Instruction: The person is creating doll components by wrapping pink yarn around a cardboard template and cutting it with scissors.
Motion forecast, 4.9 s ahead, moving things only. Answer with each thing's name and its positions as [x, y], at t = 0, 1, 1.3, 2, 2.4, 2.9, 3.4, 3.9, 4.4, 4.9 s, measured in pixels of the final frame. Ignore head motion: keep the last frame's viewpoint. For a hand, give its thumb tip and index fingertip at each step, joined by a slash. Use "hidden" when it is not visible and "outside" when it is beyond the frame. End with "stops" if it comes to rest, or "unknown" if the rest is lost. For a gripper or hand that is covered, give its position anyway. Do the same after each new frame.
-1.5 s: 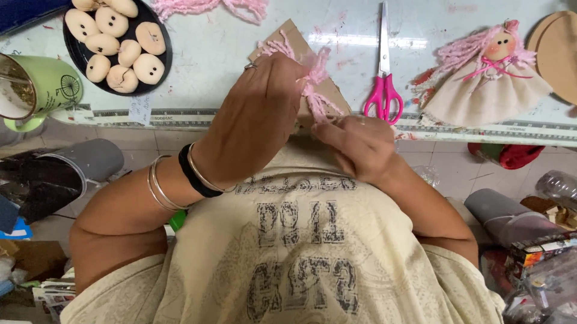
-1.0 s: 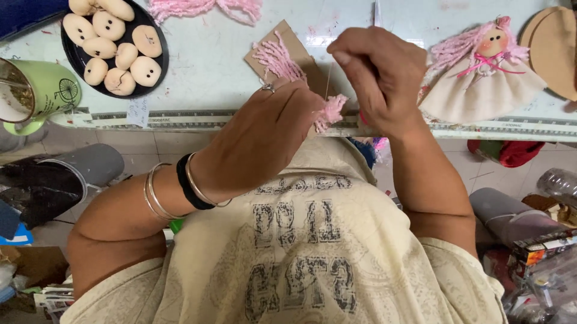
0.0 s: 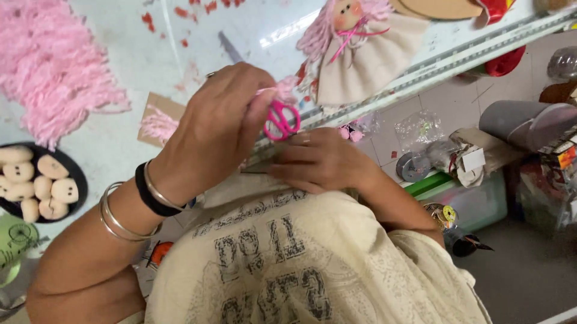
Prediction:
small pink yarn bundle: [283, 90] outside outside [339, 45] [279, 111] [202, 138] [182, 172] [173, 191] [159, 146] [148, 146]
left hand: [270, 91]/[271, 99] outside outside [327, 47]/[333, 50] [267, 120]/[275, 120] [169, 179]/[187, 165] [183, 178]/[183, 181] [153, 202]/[176, 197] [155, 168]/[175, 162] [156, 162]/[161, 168]
right hand: [279, 174]/[271, 168] outside outside [358, 36]/[347, 34] [301, 103]/[291, 95] [227, 152]/[232, 141] [197, 165]/[189, 165] [203, 165]/[203, 164] [201, 174]/[206, 153] [210, 160]/[210, 159]

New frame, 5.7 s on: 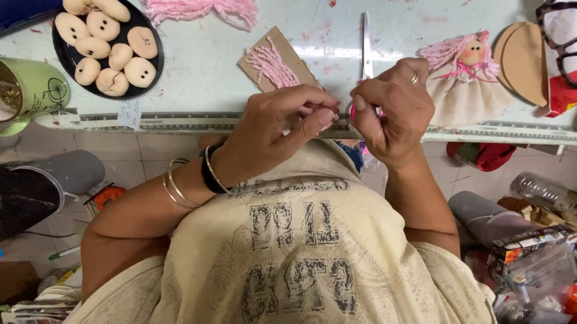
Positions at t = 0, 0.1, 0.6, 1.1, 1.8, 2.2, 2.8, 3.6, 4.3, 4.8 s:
small pink yarn bundle: [328, 121] [320, 133] [319, 126] [323, 130] [320, 123] [319, 129] [319, 137] [311, 128] [314, 126] [317, 124]
left hand: [332, 118]/[338, 105] [330, 126]/[333, 119] [324, 117]/[326, 114] [325, 117]/[326, 115] [319, 110]/[325, 108] [319, 112]/[326, 110] [314, 106]/[312, 104] [321, 113]/[317, 109] [323, 110]/[313, 117] [314, 114]/[311, 116]
right hand: [361, 94]/[358, 96] [356, 96]/[352, 101] [385, 109]/[379, 111] [335, 110]/[337, 107] [343, 105]/[341, 102] [347, 115]/[350, 111] [318, 118]/[318, 114] [329, 105]/[333, 103] [331, 98]/[333, 96] [327, 98]/[333, 95]

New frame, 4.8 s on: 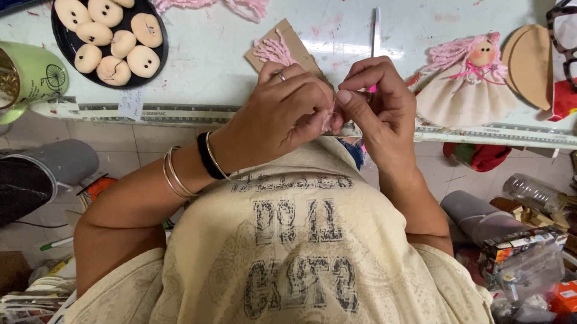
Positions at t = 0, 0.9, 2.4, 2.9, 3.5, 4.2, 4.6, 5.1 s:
small pink yarn bundle: [328, 120] [333, 119] [331, 102] [334, 91] [339, 99] [331, 122] [323, 129] [322, 135]
left hand: [325, 109]/[323, 112] [329, 106]/[325, 108] [328, 101]/[329, 105] [316, 90]/[314, 99] [301, 91]/[296, 97] [307, 96]/[303, 103] [324, 93]/[314, 100] [323, 94]/[309, 97]
right hand: [339, 92]/[345, 90] [348, 93]/[352, 94] [341, 101]/[342, 99] [361, 96]/[360, 97] [377, 110]/[382, 107] [368, 110]/[370, 114] [330, 112]/[337, 107] [331, 109]/[336, 109]

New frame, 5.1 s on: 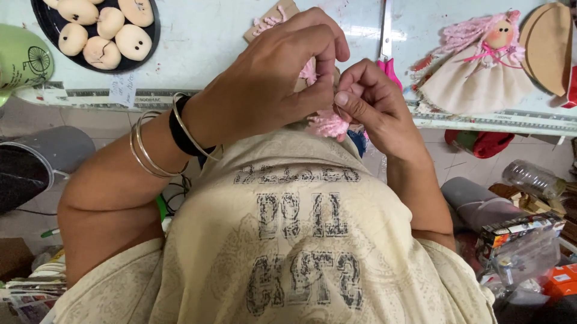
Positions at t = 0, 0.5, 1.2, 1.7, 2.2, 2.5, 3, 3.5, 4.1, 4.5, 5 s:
small pink yarn bundle: [329, 124] [326, 133] [322, 130] [330, 123] [327, 114] [323, 106] [316, 91] [319, 100] [328, 131] [333, 121] [339, 84]
left hand: [332, 79]/[317, 83] [331, 49]/[330, 53] [333, 42]/[329, 47] [342, 101]/[338, 93] [336, 83]/[330, 88] [329, 100]/[334, 91] [328, 114]/[330, 74] [336, 114]/[335, 90] [337, 108]/[346, 101] [341, 104]/[338, 102] [330, 91]/[330, 94]
right hand: [338, 96]/[343, 95] [338, 97]/[336, 90] [335, 100]/[329, 105] [352, 88]/[350, 88] [351, 86]/[352, 86] [345, 94]/[355, 89] [343, 106]/[359, 101] [354, 95]/[356, 98] [354, 110]/[359, 116] stops

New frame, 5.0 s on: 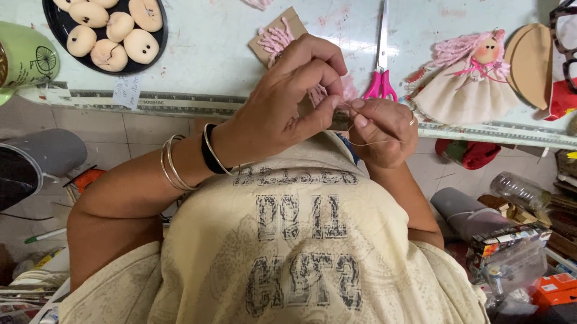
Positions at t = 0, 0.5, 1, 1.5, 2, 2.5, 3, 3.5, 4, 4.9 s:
small pink yarn bundle: [343, 90] [334, 92] [332, 92] [332, 90] [327, 86] [323, 81] [316, 71] [321, 64] [327, 44] [341, 59]
pink-handled scissors: [381, 73] [381, 73] [381, 73] [381, 73] [381, 73] [381, 73] [381, 73] [398, 71] [366, 130] [367, 103]
left hand: [336, 96]/[336, 98] [322, 83]/[323, 85] [317, 79]/[317, 79] [310, 65]/[308, 73] [357, 89]/[355, 85] [344, 86]/[353, 72] [340, 77]/[343, 64] [342, 66]/[339, 57] [350, 46]/[346, 36] [366, 65]/[361, 57]
right hand: [357, 112]/[363, 121] [361, 112]/[368, 120] [364, 117]/[363, 108] [365, 118]/[370, 115] [349, 108]/[358, 109] [391, 81]/[405, 87] [430, 68]/[448, 60] [383, 96]/[403, 72] [369, 174]/[359, 132] [355, 143]/[367, 96]

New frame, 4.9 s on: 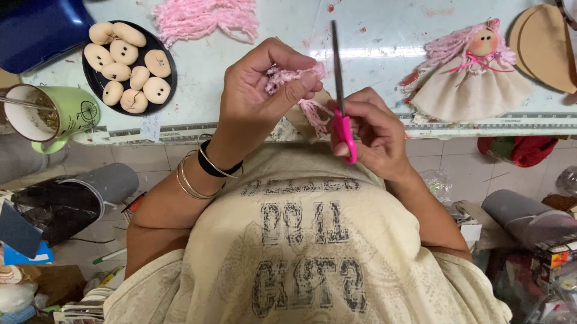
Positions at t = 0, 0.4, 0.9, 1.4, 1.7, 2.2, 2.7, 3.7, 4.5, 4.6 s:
small pink yarn bundle: [294, 77] [295, 71] [305, 89] [305, 93] [311, 92] [303, 93] [303, 82] [319, 92] [326, 95] [320, 97]
pink-handled scissors: [341, 112] [378, 72] [336, 59] stops
left hand: [317, 79]/[312, 73] [295, 65]/[307, 52] [298, 83]/[294, 76] [302, 103]/[305, 71] [287, 87]/[307, 78] [304, 101]/[309, 83] [290, 90]/[304, 89] [315, 109]/[294, 61] [311, 109]/[312, 95] [306, 111]/[308, 98]
right hand: [338, 150]/[342, 105] [396, 86]/[389, 68] [315, 92]/[320, 60] [335, 91]/[333, 79] [340, 88]/[336, 79] [337, 92]/[330, 84] [345, 93]/[335, 87] [329, 93]/[340, 80] [330, 95]/[328, 83] [331, 102]/[329, 84]

